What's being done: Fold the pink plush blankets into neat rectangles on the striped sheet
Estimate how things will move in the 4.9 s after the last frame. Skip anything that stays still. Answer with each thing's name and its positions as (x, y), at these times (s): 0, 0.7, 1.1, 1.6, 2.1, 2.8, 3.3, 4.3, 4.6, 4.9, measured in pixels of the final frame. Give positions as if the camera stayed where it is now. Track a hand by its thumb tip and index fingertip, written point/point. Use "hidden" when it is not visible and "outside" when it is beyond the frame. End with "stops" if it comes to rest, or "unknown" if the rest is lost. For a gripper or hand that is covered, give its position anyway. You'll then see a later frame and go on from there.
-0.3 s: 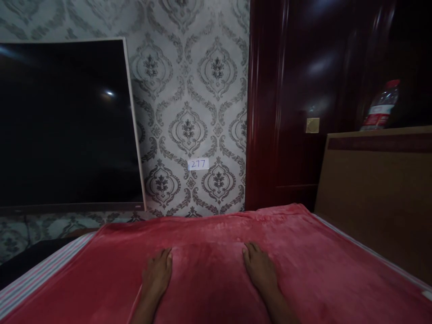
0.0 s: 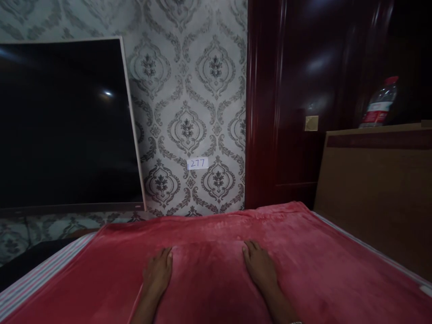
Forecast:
left hand: (168, 255)/(170, 248) (169, 254)/(171, 248) (171, 254)/(172, 250) (244, 271)/(240, 253) (180, 265)/(174, 252) (218, 252)/(216, 241) (217, 254)/(212, 245) (185, 264)/(183, 248) (205, 284)/(203, 260) outside/(218, 298)
right hand: (247, 248)/(245, 244) (247, 248)/(245, 244) (247, 250)/(246, 245) (249, 251)/(249, 245) (249, 252)/(248, 246) (228, 243)/(228, 240) (229, 249)/(230, 247) outside outside (255, 311)/(249, 282)

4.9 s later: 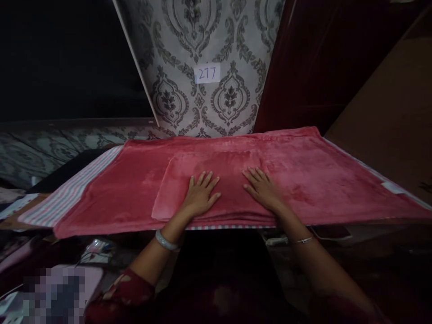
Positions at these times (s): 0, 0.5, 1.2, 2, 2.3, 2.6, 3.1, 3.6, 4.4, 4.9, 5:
left hand: (219, 194)/(218, 178) (223, 212)/(226, 191) (217, 217)/(227, 203) (190, 175)/(189, 162) (189, 179)/(186, 168) (189, 178)/(187, 167) (188, 178)/(187, 167) (187, 177)/(186, 167) (200, 155)/(197, 143) (205, 162)/(201, 154) (204, 161)/(201, 154)
right hand: (243, 185)/(242, 173) (237, 207)/(231, 190) (246, 217)/(239, 201) (209, 174)/(205, 157) (199, 178)/(196, 166) (201, 193)/(195, 180) (223, 178)/(214, 163) (230, 187)/(224, 175) (238, 147)/(244, 135) (238, 159)/(243, 152) (238, 159)/(243, 152)

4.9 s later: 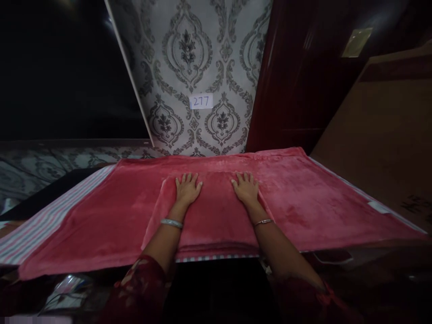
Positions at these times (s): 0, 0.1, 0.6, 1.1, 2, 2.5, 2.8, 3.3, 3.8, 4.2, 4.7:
left hand: (200, 182)/(196, 174) (199, 182)/(196, 174) (195, 197)/(191, 186) (189, 205)/(193, 197) (256, 263)/(262, 227) (239, 176)/(237, 166) (253, 186)/(247, 174) (299, 307)/(309, 274) (193, 219)/(191, 202) (178, 231)/(180, 216) (158, 219)/(154, 209)
right hand: (233, 179)/(237, 172) (233, 179)/(237, 172) (234, 181)/(238, 174) (243, 204)/(242, 193) (270, 212)/(264, 197) (272, 210)/(266, 196) (271, 209)/(267, 196) (282, 209)/(273, 197) (271, 214)/(268, 202) (277, 223)/(274, 210) (276, 214)/(272, 204)

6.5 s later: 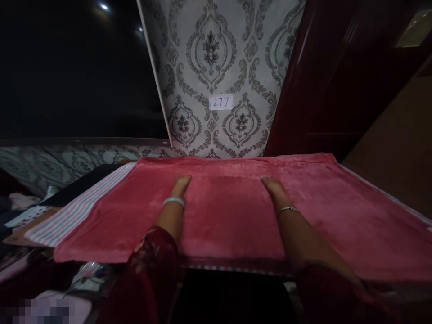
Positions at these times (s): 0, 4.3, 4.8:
folded pink plush blanket: (227, 214) (228, 219) (224, 227)
left hand: (192, 173)/(189, 175) (162, 227)/(159, 221) (168, 244)/(167, 231)
right hand: (262, 177)/(261, 181) (289, 216)/(286, 199) (238, 188)/(238, 172)

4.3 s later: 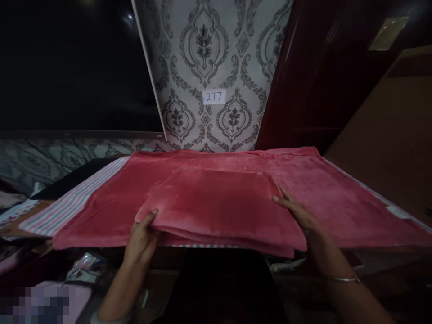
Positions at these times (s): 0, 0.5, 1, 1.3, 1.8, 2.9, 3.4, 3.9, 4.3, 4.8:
left hand: (160, 213)/(157, 207) (165, 228)/(164, 217) (188, 222)/(184, 219) (168, 179)/(169, 176) (188, 185)/(191, 185) unknown
right hand: (273, 200)/(273, 186) (230, 178)/(230, 164) (218, 179)/(221, 175) (236, 160)/(237, 162) (249, 183)/(251, 191) unknown

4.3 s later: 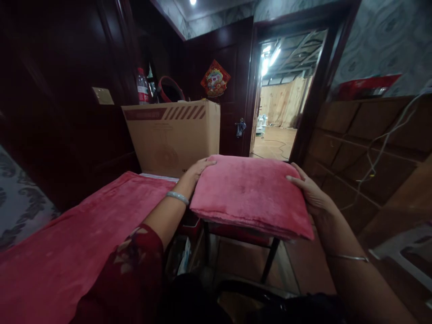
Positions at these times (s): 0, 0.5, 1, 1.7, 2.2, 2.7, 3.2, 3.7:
left hand: (218, 164)/(219, 159) (220, 160)/(218, 160) (219, 161)/(218, 156) (240, 190)/(237, 163) (232, 209)/(238, 182) (105, 303)/(117, 273) outside outside
right hand: (282, 176)/(287, 163) (284, 176)/(283, 162) (288, 173)/(289, 162) (258, 191)/(258, 166) (259, 258)/(243, 235) (180, 291)/(172, 283) outside outside

